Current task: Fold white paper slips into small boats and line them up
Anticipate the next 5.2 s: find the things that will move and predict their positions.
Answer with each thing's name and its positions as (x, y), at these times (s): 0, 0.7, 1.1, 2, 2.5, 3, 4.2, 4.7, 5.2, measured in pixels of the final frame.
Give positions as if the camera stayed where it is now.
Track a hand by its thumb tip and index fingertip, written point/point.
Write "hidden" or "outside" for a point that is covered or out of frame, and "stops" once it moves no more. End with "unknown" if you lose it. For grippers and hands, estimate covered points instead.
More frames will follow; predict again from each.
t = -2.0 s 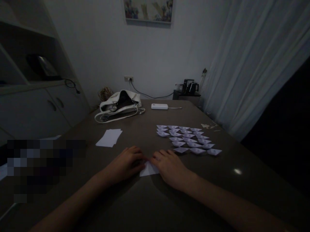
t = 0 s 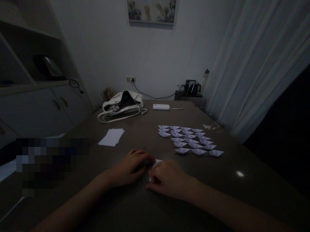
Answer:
left hand: (145, 169)/(156, 164) (150, 178)/(153, 171) (150, 167)/(152, 165) (150, 159)/(152, 151) (151, 158)/(148, 153) (151, 157)/(150, 159) (151, 155)/(148, 162) stops
right hand: (149, 187)/(155, 183) (152, 191)/(155, 164) (154, 165)/(155, 165) (151, 159)/(156, 158) (152, 159)/(152, 159) (152, 157)/(153, 158) (153, 157)/(156, 161) (155, 155)/(157, 159) (156, 154)/(158, 158)

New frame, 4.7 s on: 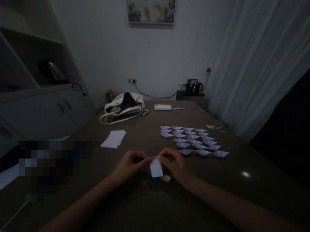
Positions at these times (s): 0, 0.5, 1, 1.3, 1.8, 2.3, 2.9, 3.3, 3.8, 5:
white paper slip: (156, 167) (156, 165) (156, 163) (156, 162) (155, 161) (157, 163) (150, 177) (150, 176) (149, 172) (150, 172)
left hand: (153, 159)/(151, 166) (153, 158)/(150, 165) (154, 160)/(150, 168) (155, 161)/(150, 169) (155, 162)/(148, 173) (155, 167)/(149, 176) (154, 167)/(152, 173) (154, 169)/(152, 172) (153, 163)/(150, 168) (153, 164)/(152, 167)
right hand: (158, 157)/(159, 161) (158, 156)/(160, 160) (158, 154)/(161, 159) (158, 154)/(160, 158) (159, 153)/(161, 157) (158, 156)/(159, 158) (155, 173)/(157, 176) (154, 171)/(157, 175) (154, 167)/(158, 175) (156, 166)/(156, 168)

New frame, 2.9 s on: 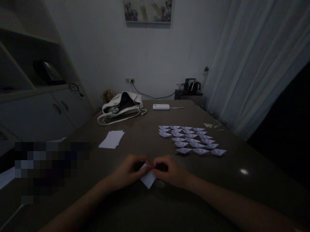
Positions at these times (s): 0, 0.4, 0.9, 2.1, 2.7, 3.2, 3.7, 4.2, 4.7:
white paper slip: (148, 177) (148, 176) (146, 172) (148, 172) (149, 171) (151, 170) (153, 169) (154, 166) (151, 172)
left hand: (152, 166)/(150, 172) (152, 168)/(149, 172) (150, 162)/(148, 167) (151, 164)/(150, 167) (150, 163)/(150, 166) (150, 162)/(149, 166) (150, 162)/(148, 167) (148, 160)/(146, 165) (148, 166)/(146, 170)
right hand: (153, 173)/(155, 175) (151, 171)/(154, 174) (152, 166)/(156, 174) (154, 165)/(154, 168) (154, 164)/(155, 166) (154, 164)/(154, 166) (154, 164)/(155, 165) (156, 159)/(158, 161) (151, 167)/(152, 167)

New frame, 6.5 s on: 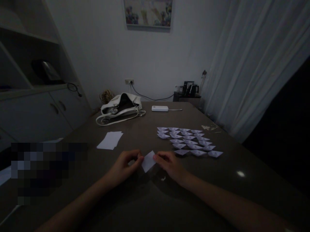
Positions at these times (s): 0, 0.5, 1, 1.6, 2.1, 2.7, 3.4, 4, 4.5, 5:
white paper slip: (148, 162) (147, 170) (152, 185) (147, 169) (149, 162) (146, 172) (148, 176) (144, 169) (143, 178) (147, 166)
left hand: (146, 156)/(140, 167) (148, 164)/(145, 168) unknown
right hand: (153, 155)/(157, 164) (150, 161)/(158, 171) (148, 169)/(156, 180) (151, 162)/(156, 176) (154, 156)/(158, 172) (150, 164)/(157, 181) (151, 162)/(159, 174) (150, 163)/(154, 176) (149, 167)/(154, 179) (152, 159)/(154, 169)

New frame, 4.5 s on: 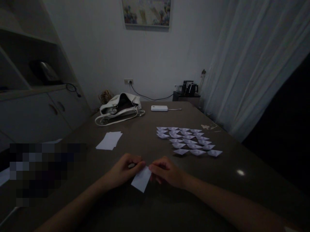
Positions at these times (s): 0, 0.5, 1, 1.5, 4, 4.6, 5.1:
white paper slip: (142, 179) (146, 166) (145, 161) (148, 154) (149, 157) (149, 159) (150, 163)
left hand: (147, 162)/(140, 172) (148, 162)/(141, 175) (146, 155)/(139, 169) (147, 155)/(140, 167) (144, 153)/(147, 156) (147, 155)/(147, 150) (147, 157)/(145, 156)
right hand: (148, 167)/(153, 180) (151, 159)/(153, 170) (148, 164)/(151, 170) (152, 156)/(153, 163) (154, 157)/(151, 157) (154, 155)/(152, 159) (154, 157)/(152, 155)

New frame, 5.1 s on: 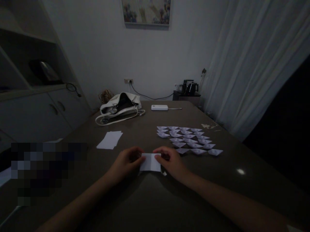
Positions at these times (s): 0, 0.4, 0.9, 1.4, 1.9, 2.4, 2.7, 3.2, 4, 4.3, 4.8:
white paper slip: (150, 162) (150, 166) (150, 167) (150, 169) (151, 169) (152, 169) (152, 169) (152, 169) (152, 169) stops
left hand: (147, 157)/(145, 156) (146, 162)/(144, 160) (146, 164)/(145, 162) (144, 164)/(151, 165) (147, 167)/(151, 167) (146, 168)/(151, 168) (147, 168)/(152, 168) (146, 168)/(151, 169) (147, 168)/(152, 169) (147, 168)/(152, 169) (147, 165)/(151, 165)
right hand: (155, 156)/(153, 154) (156, 161)/(154, 158) (156, 163)/(151, 161) (155, 162)/(151, 162) (155, 163)/(151, 161) (155, 163)/(150, 162) (155, 163)/(150, 162) (155, 163)/(151, 163) (154, 164)/(151, 163) (152, 165)/(150, 164) (153, 166)/(153, 164)

